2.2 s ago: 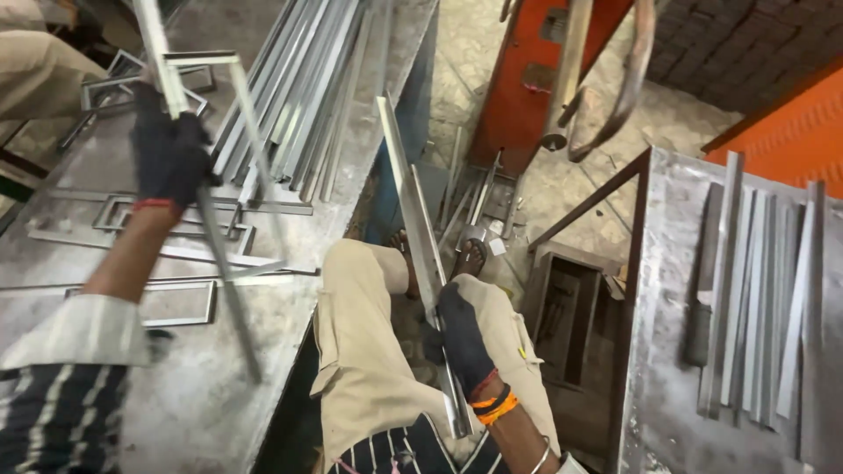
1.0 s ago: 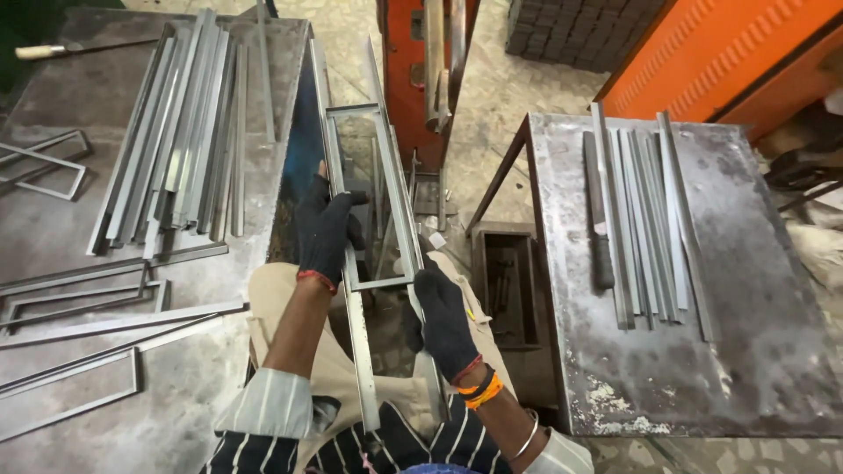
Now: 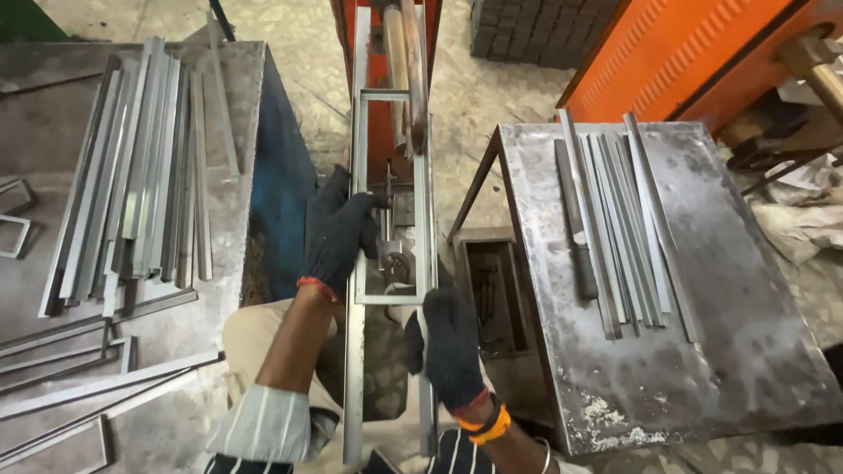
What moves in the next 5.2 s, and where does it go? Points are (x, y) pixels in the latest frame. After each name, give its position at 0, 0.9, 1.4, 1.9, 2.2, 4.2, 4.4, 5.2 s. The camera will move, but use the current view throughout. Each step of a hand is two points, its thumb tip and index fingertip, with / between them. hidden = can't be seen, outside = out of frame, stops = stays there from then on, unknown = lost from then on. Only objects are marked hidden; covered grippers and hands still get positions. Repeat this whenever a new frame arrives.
rectangular metal frame with long rail: (390, 198) (389, 130) (391, 95) (369, 212) (369, 245) hidden hidden hidden
long metal channel strip: (424, 230) (421, 163) (418, 126) (405, 233) (406, 266) hidden hidden hidden
left hand: (371, 195)/(380, 183) (366, 141)/(373, 148) (380, 95)/(383, 100) (352, 211)/(361, 222) (350, 234)/(359, 241) unknown
right hand: (434, 292)/(420, 325) (431, 229)/(424, 209) (429, 175)/(422, 185) (400, 317)/(397, 288) (398, 346)/(398, 315) (390, 312)/(379, 287) (402, 311)/(391, 288) (373, 333)/(367, 302)

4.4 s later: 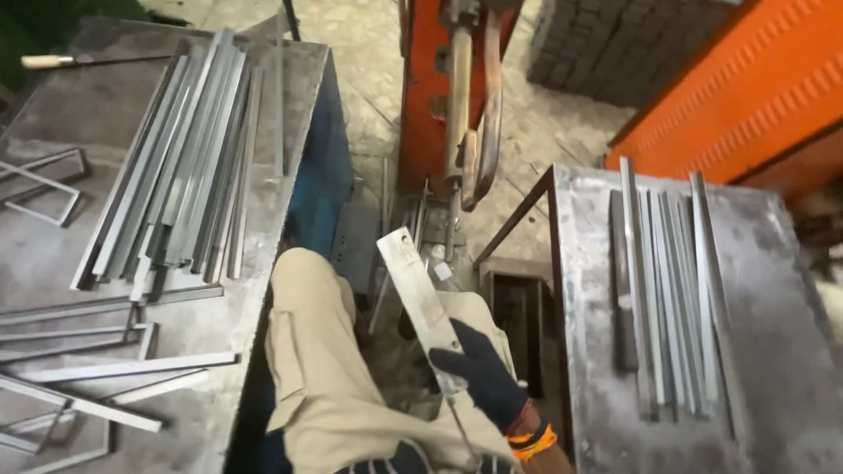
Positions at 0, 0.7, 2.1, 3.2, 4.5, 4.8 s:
flat metal gauge plate with thin rod: (420, 309) (396, 325) (265, 242) (366, 247) (350, 209) (345, 218)
long metal channel strip: hidden hidden (209, 173) (233, 157) (338, 207) (342, 240)
right hand: (435, 355)/(426, 326) (402, 375)/(400, 339) (432, 277)/(422, 280) (365, 269)/(363, 264) (355, 243)/(365, 223) (350, 248)/(364, 228)

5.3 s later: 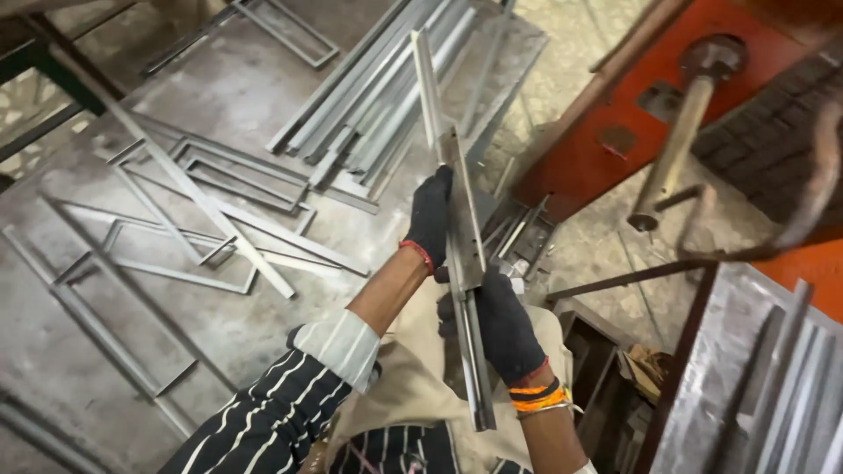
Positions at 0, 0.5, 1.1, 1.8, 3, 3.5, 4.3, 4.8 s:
flat metal gauge plate with thin rod: (462, 211) (477, 223) (498, 252) (553, 269) (654, 343) hidden hidden hidden
long metal channel strip: (452, 234) (471, 248) (495, 279) (562, 309) (728, 371) (767, 329) (795, 247) (703, 411)
rectangular metal frame with long rail: (175, 203) (173, 196) (287, 134) (550, 268) (699, 307) (746, 260) (802, 192) (644, 319)
left hand: (443, 169)/(460, 185) (259, 221)/(269, 217) (291, 115)/(289, 105) (522, 163)/(538, 134) (599, 285)/(614, 245) (641, 237)/(645, 240) (703, 182)/(695, 183) (601, 305)/(606, 303)
right hand: (489, 273)/(454, 271) (516, 276)/(466, 296) (519, 314)/(493, 332) (531, 353)/(518, 337) (620, 396)/(579, 387) (660, 338)/(622, 341) (710, 283)/(707, 266) (565, 413)/(584, 391)

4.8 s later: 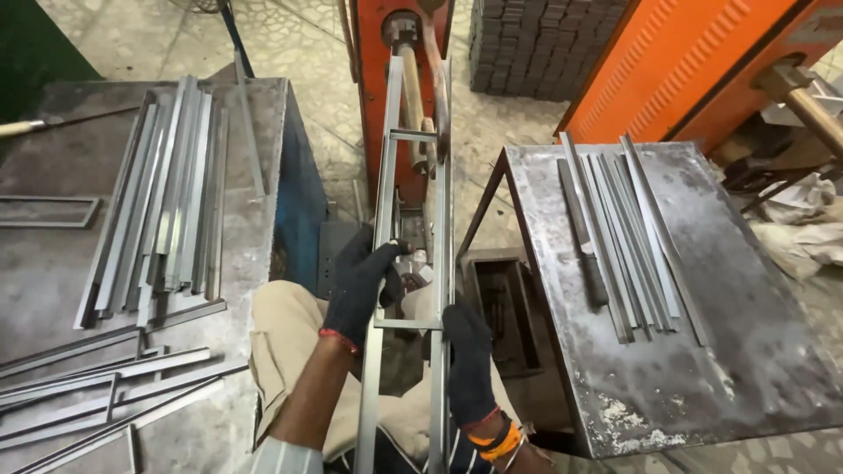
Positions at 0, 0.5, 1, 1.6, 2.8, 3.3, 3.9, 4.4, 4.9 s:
flat metal gauge plate with thin rod: hidden hidden (397, 209) (385, 226) (344, 261) (338, 268) (350, 273) (330, 275) (291, 216)
long metal channel strip: (441, 263) (448, 282) (387, 226) (329, 226) outside outside stops
rectangular metal frame with long rail: (410, 230) (416, 248) (357, 199) (295, 207) outside outside stops
long metal channel strip: hidden hidden hidden hidden hidden hidden (197, 197) (246, 270) (278, 210)
left hand: (395, 242)/(402, 237) (399, 260)/(406, 261) (352, 210)/(354, 212) (292, 217)/(294, 220) (126, 375)/(107, 375) (182, 297)/(174, 295) (195, 279)/(197, 283) (247, 271)/(256, 277) (291, 246)/(306, 251)
right hand: (449, 333)/(448, 308) (452, 329)/(435, 316) (390, 252)/(413, 269) (384, 256)/(374, 246) (347, 279)/(342, 271) (342, 284)/(337, 276) (349, 286)/(347, 282) (337, 294)/(331, 286) (305, 249)/(319, 236)

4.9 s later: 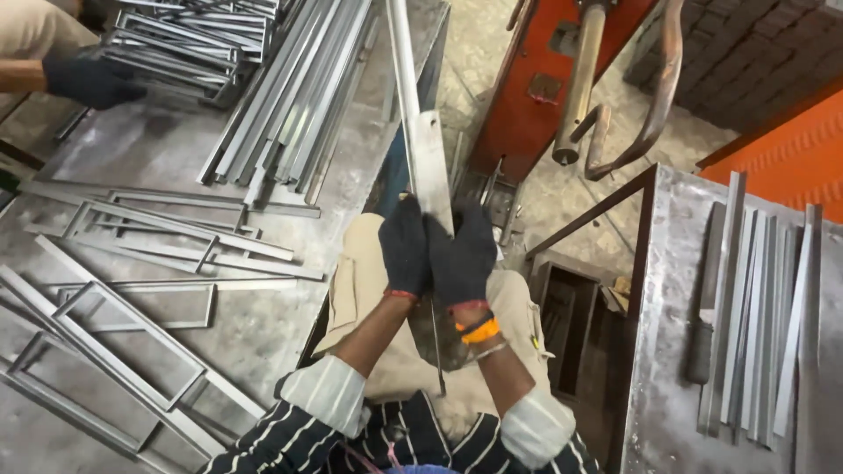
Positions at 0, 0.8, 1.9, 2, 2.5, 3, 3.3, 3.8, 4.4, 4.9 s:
flat metal gauge plate with thin rod: (432, 178) (404, 219) (411, 228) (410, 219) (438, 216) (529, 251) hidden hidden hidden hidden
long metal channel strip: (418, 165) (390, 242) (400, 248) (400, 239) (430, 237) (523, 283) (587, 304) (591, 295) (614, 239) (624, 179)
rectangular metal frame with long rail: (142, 236) (142, 236) (165, 215) (184, 153) (396, 190) (496, 230) (569, 244) (568, 251) (592, 192) (614, 130)
left hand: (412, 204)/(421, 213) (384, 174)/(401, 184) (186, 184)/(190, 178) (192, 140)/(191, 132) (376, 134)/(365, 87) (470, 219)/(473, 203) (532, 241)/(531, 186) (536, 255)/(533, 197) (551, 197)/(555, 201) (580, 134)/(585, 128)
right hand: (431, 216)/(449, 209) (414, 250)/(414, 231) (442, 277)/(418, 305) (442, 278)/(425, 299) (454, 293)/(436, 307) (511, 337)/(486, 341) (568, 342)/(530, 356) (563, 357)/(523, 386) (591, 293)/(572, 282) (615, 208)/(593, 211)

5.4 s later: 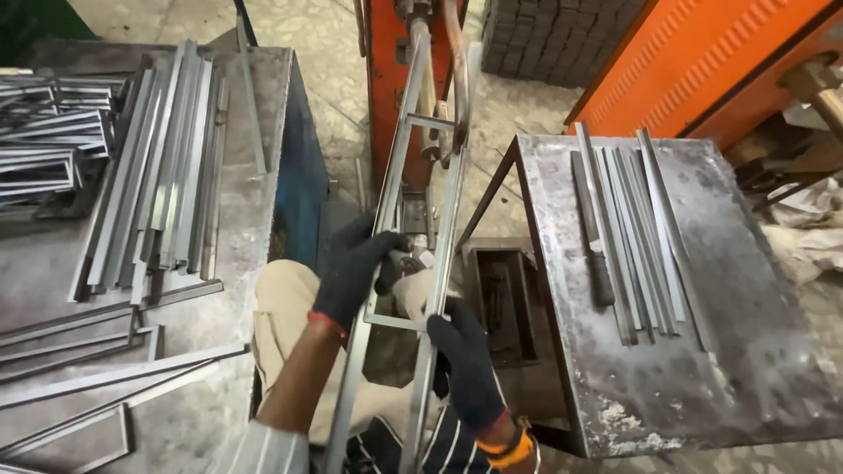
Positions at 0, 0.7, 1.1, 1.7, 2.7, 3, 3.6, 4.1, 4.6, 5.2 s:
flat metal gauge plate with thin rod: hidden hidden (263, 372) (278, 245) (353, 279) (326, 260) (373, 162) (300, 240) (288, 273) (311, 264)
long metal channel strip: (444, 257) (398, 269) (135, 334) outside (17, 455) stops
rectangular metal frame with long rail: (414, 224) (370, 232) (53, 353) outside outside stops
long metal channel strip: hidden hidden hidden hidden (236, 251) (282, 213) (364, 184) (300, 262) (304, 299) (323, 291)
rectangular metal frame with long rail: hidden hidden hidden hidden hidden hidden hidden hidden (15, 315) (12, 363)
left hand: (397, 227)/(403, 227) (356, 241)/(360, 246) (95, 350)/(90, 353) (25, 441)/(16, 441) (241, 277)/(258, 268) (295, 235)/(301, 235) (365, 290)/(381, 294) (257, 204)/(281, 202) (177, 284)/(176, 302) (77, 350)/(88, 326)
right hand: (440, 316)/(434, 293) (408, 292)/(394, 275) (288, 373)/(325, 377) (290, 289)/(276, 270) (358, 295)/(355, 287) (327, 287)/(330, 274) (365, 193)/(386, 166) (335, 275)/(329, 260) (335, 286)/(314, 331) (360, 280)/(338, 318)

